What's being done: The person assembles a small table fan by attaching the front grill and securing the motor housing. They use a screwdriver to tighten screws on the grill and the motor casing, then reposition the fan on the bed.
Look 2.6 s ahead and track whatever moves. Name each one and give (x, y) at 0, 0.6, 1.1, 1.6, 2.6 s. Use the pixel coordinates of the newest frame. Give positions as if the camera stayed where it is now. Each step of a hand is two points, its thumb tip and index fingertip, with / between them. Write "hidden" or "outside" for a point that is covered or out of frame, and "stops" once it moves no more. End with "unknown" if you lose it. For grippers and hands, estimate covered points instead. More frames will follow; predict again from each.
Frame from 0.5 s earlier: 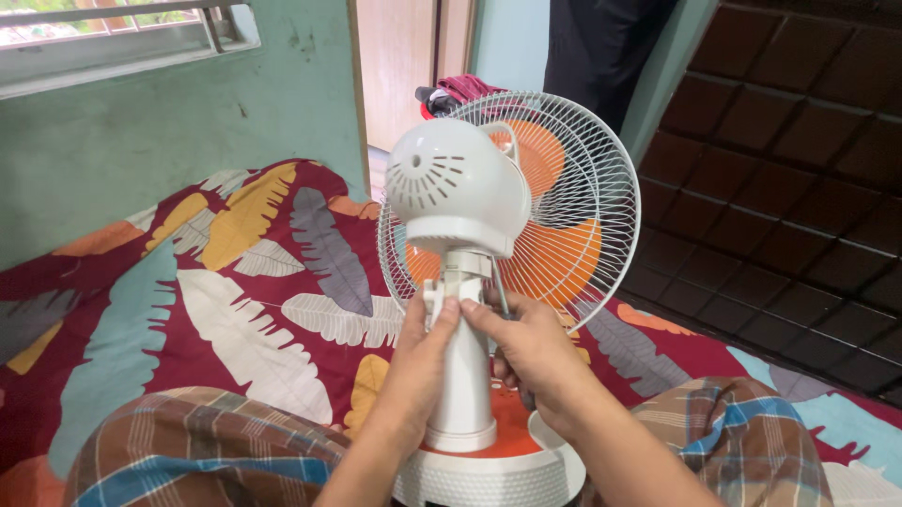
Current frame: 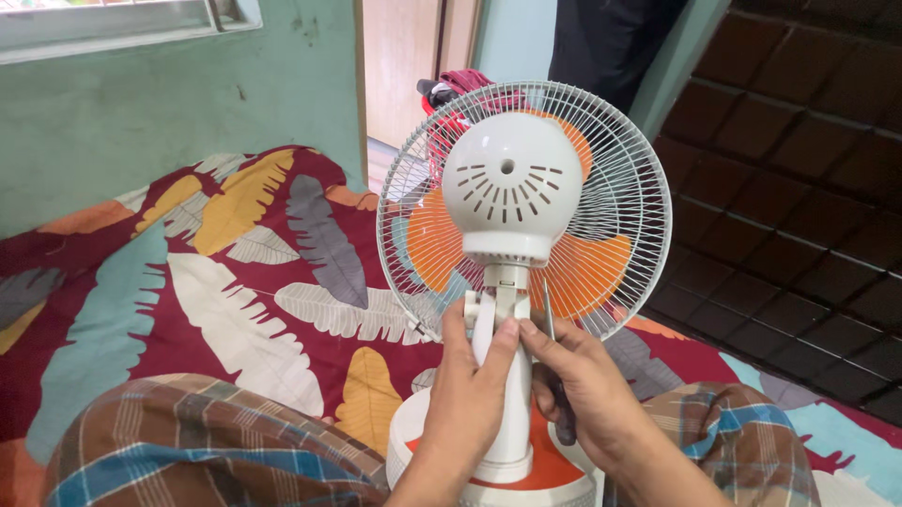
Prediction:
white and orange table fan: (514, 232) (521, 182) (510, 219) (450, 212) (545, 229)
dark-handled screwdriver: (551, 338) (505, 284) (448, 311) (450, 348) (675, 162)
left hand: (504, 325)/(475, 300) (429, 250)/(459, 266) (393, 292)/(404, 299) (369, 249)/(382, 256) (554, 133)/(475, 103)
right hand: (527, 320)/(512, 341) (467, 281)/(467, 272) (425, 317)/(431, 306) (436, 342)/(438, 297) (606, 167)/(618, 117)

